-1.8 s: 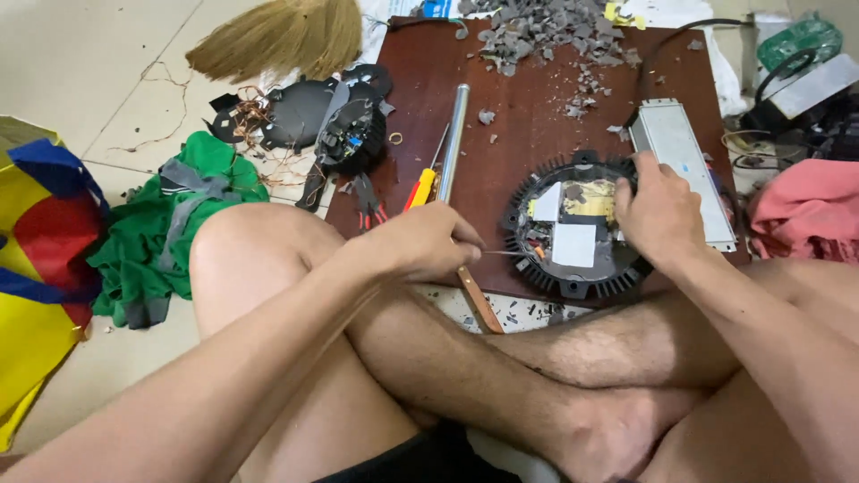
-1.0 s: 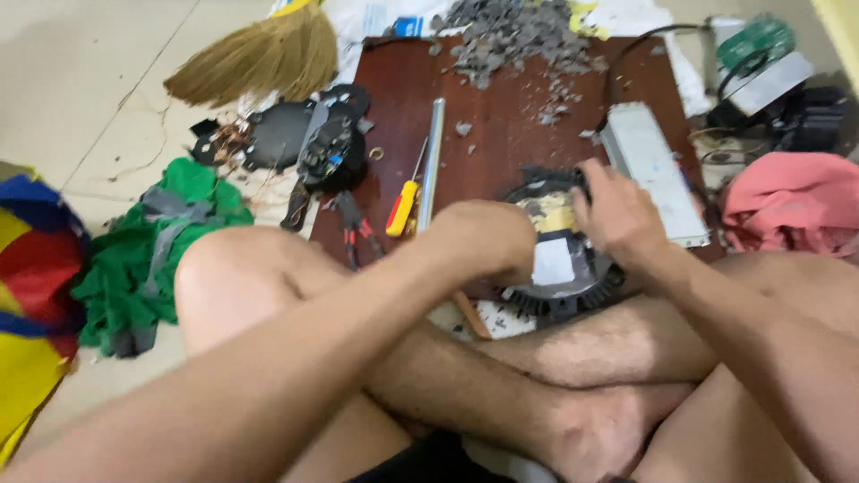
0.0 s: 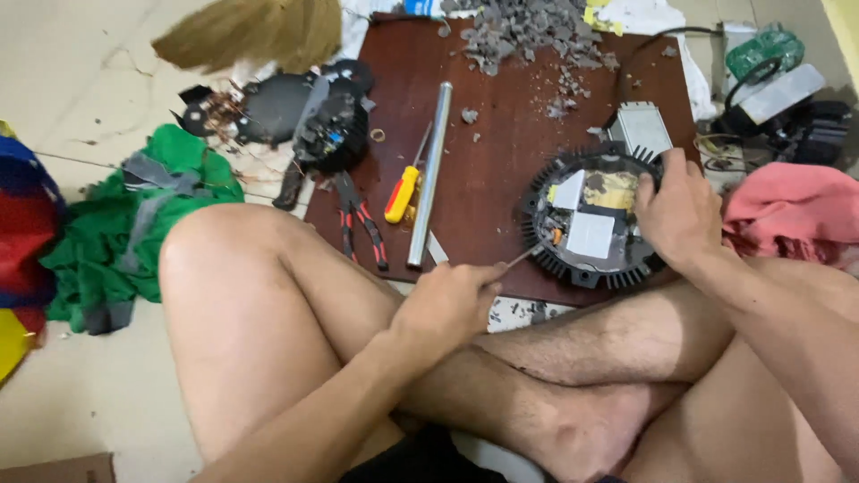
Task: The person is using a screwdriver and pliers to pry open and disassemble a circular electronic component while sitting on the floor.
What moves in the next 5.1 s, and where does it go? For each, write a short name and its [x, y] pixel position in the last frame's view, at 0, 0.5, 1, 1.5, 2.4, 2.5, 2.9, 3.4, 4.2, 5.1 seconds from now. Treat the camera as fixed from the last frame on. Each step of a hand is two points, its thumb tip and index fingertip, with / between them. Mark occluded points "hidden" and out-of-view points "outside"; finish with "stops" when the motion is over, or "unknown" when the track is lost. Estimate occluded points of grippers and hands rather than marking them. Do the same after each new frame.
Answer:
blue-handled flat screwdriver: [505, 268] [496, 240] [480, 247] [484, 243] [538, 249] [532, 253] [507, 266] [459, 208] [476, 240] [523, 246]
small copper wire coil: [556, 237] [556, 237] [556, 237] [556, 237] [556, 237] [556, 237] [556, 237] [558, 234] [562, 228] [506, 264]
left hand: [493, 287]/[510, 271] [491, 242]/[498, 243] [476, 250]/[470, 261] [476, 243]/[455, 254] [502, 263]/[497, 260] [496, 265]/[488, 265] [496, 264]/[469, 287] [449, 215]/[460, 255] [493, 260]/[470, 258] [508, 274]/[501, 247]
right hand: [646, 174]/[661, 173] [629, 174]/[642, 168] [647, 171]/[662, 170] [659, 174]/[672, 172] [649, 174]/[668, 169] [649, 173]/[668, 169] [639, 183]/[665, 179] [551, 231]/[566, 229] [563, 233]/[553, 227] [506, 263]/[500, 251]

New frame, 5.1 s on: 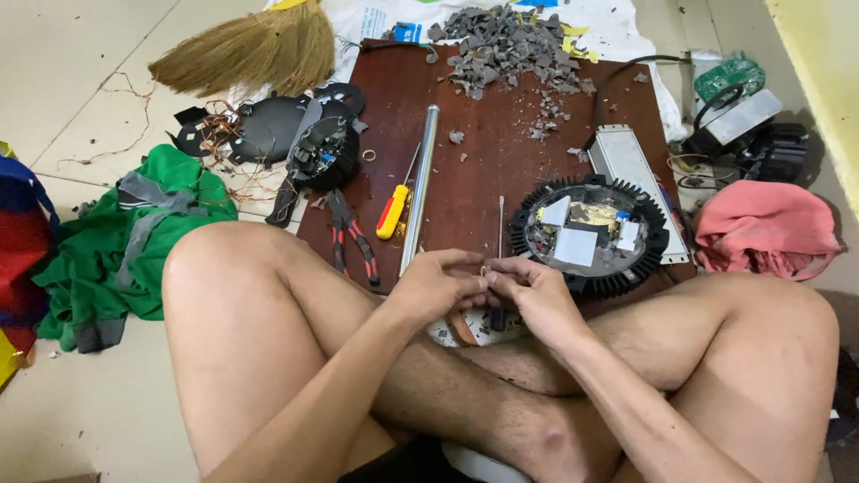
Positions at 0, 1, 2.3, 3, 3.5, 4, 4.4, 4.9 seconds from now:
round black finned lamp housing: [588, 235] [588, 235] [591, 230] [579, 184] stops
red and black pliers: [348, 233] [348, 233] [348, 233] [348, 233] [348, 233] [341, 213] [365, 206] [499, 259]
small copper wire coil: [486, 274] [489, 286] [471, 266] [491, 275] [500, 285] [555, 245] [558, 252] [567, 244]
left hand: [493, 285]/[486, 260] [488, 298]/[487, 282] [466, 256]/[469, 252] [484, 275]/[479, 260] [499, 298]/[491, 287] [365, 231]/[324, 223] [372, 224]/[359, 229] [469, 288]/[466, 272]
right hand: [491, 275]/[485, 264] [492, 280]/[487, 286] [549, 290]/[526, 251] [493, 259]/[485, 263] [502, 282]/[495, 286] [548, 245]/[541, 241] [547, 256]/[539, 246] [552, 248]/[549, 238]

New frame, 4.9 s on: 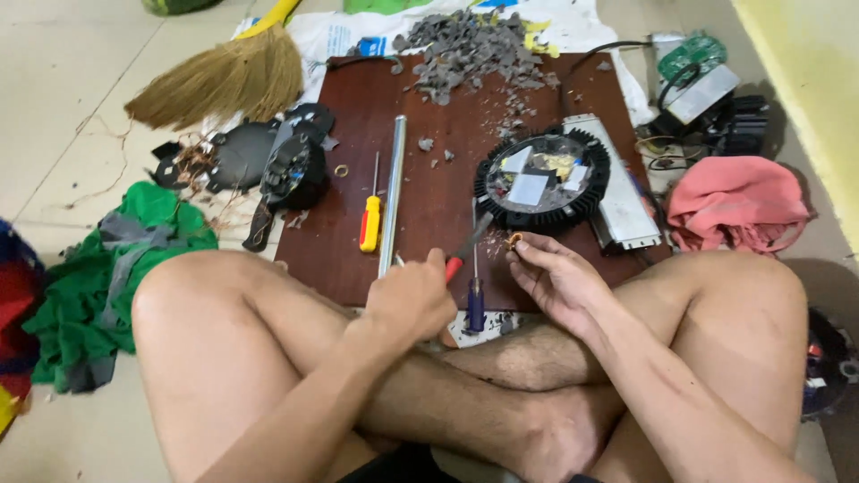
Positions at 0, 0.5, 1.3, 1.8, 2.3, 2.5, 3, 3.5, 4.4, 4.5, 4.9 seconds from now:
red and black pliers: [456, 262] [476, 277] [452, 259] [455, 273] [458, 277] [458, 277] [461, 255] [473, 260] [454, 242] [458, 242] [471, 252]
small copper wire coil: [514, 241] [518, 241] [498, 258] [496, 265] [494, 268] [494, 266] [468, 207] [478, 203] [449, 192] [459, 191] [474, 204]
left hand: [437, 292]/[436, 276] [448, 306]/[446, 285] [434, 296]/[444, 237] [435, 297]/[438, 255] [442, 293]/[437, 263] [443, 291]/[436, 270] [477, 297]/[456, 267] [492, 291]/[476, 265] [473, 280]/[459, 254] [475, 275]/[465, 253] [476, 284]/[467, 266]
right hand: [519, 244]/[517, 235] [519, 248]/[520, 237] [503, 250]/[511, 250] [499, 253]/[506, 255] [498, 255]/[512, 260] [497, 251]/[510, 259] [453, 344]/[449, 296] [443, 325]/[462, 279] [422, 295]/[439, 260] [429, 297]/[449, 262] [426, 306]/[423, 298]

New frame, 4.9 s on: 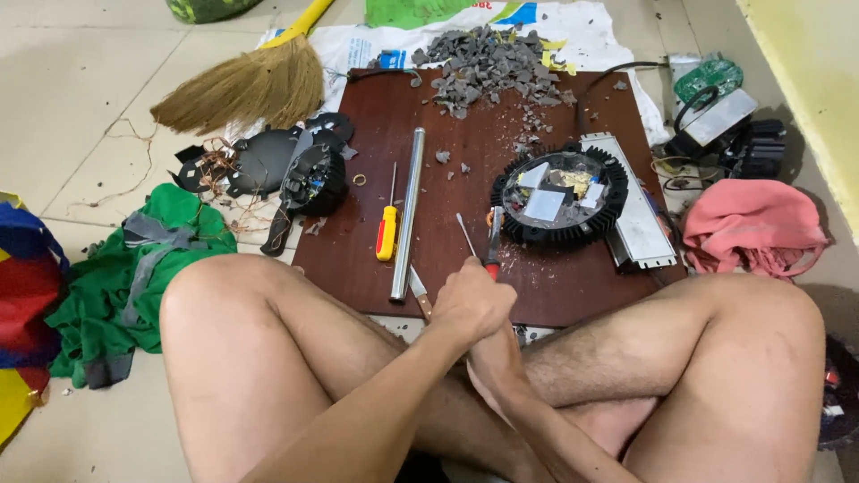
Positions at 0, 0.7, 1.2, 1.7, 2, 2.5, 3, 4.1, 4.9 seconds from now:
red and black pliers: [491, 266] [482, 265] [467, 270] [472, 273] [473, 284] [469, 267] [478, 268] [484, 267] [492, 278]
small copper wire coil: [494, 219] [492, 211] [504, 258] [507, 269] [505, 279] [469, 224] [475, 224] [479, 226] [522, 253]
left hand: [494, 297]/[483, 279] [483, 282]/[467, 269] [450, 283]/[449, 265] [458, 293]/[456, 265] [454, 292]/[454, 277] [483, 288]/[466, 284] [487, 295]/[474, 286] [487, 301]/[483, 299] [481, 299]/[472, 285]
right hand: [445, 318]/[440, 309] [423, 343]/[419, 309] [508, 252]/[507, 264] [505, 265]/[502, 276] [506, 273]/[504, 287] [464, 354]/[454, 310] [453, 353]/[447, 302] [409, 412]/[405, 360] [535, 267]/[526, 262]

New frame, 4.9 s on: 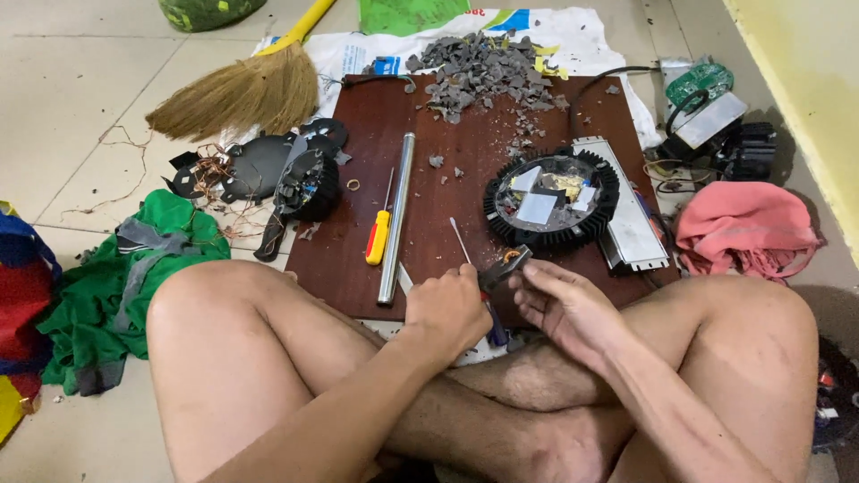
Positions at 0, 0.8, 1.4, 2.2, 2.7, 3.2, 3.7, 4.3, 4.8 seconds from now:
red and black pliers: [483, 282] [487, 257] [495, 268] [503, 282] [472, 255] [495, 277] [503, 280] [501, 285] [495, 250]
small copper wire coil: [513, 256] [517, 273] hidden hidden [540, 252] [524, 254] [519, 257] [517, 262] [498, 215]
left hand: [472, 302]/[464, 289] [503, 266]/[489, 254] [517, 282]/[505, 279] [493, 297]/[503, 277] [473, 282]/[461, 280] [489, 304]/[475, 300] [490, 298]/[477, 290] [487, 302]/[475, 300] [507, 275]/[489, 270]
right hand: [526, 270]/[518, 265] [521, 280]/[515, 278] [511, 291]/[507, 301] [516, 281]/[512, 290] [547, 258]/[544, 246] [534, 264]/[536, 254] [527, 269]/[535, 258] [524, 275]/[533, 263] [464, 361]/[467, 316]

